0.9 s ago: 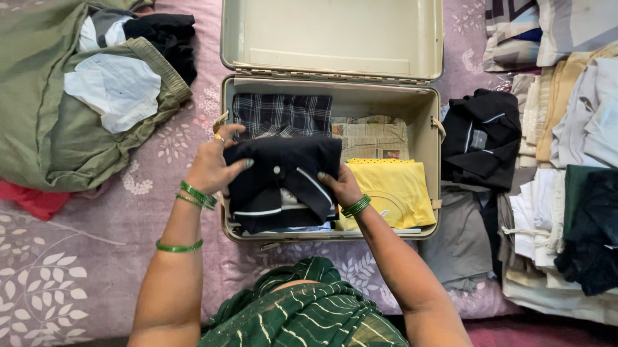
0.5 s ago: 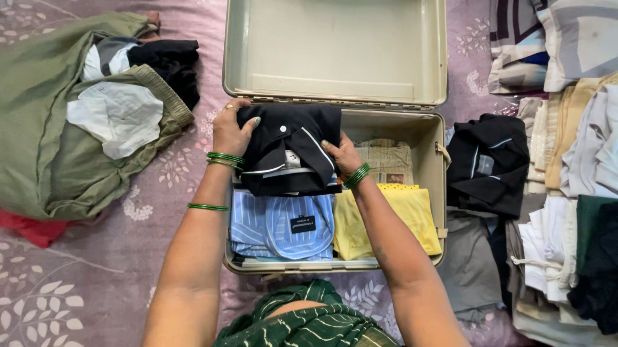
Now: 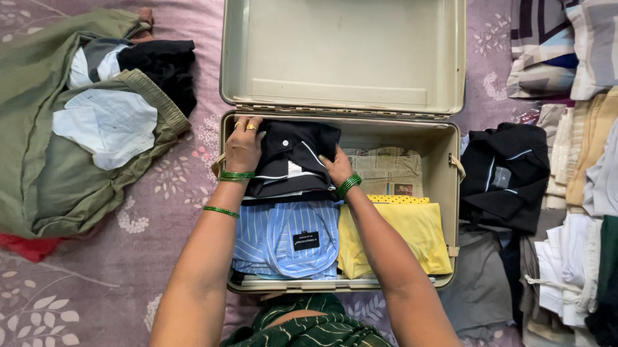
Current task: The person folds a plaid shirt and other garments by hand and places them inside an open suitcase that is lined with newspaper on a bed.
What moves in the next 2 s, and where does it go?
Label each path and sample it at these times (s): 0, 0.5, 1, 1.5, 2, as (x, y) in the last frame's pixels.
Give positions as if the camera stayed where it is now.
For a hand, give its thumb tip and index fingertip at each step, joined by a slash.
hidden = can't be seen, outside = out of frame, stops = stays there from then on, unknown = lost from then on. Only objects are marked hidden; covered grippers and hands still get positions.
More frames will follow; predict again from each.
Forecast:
left hand: (262, 132)/(259, 118) (289, 176)/(288, 144) (292, 191)/(285, 154) (286, 182)/(279, 152) (299, 244)/(297, 205)
right hand: (319, 157)/(321, 142) (321, 150)/(329, 129) (286, 182)/(282, 153) (290, 180)/(288, 157) (303, 243)/(297, 212)

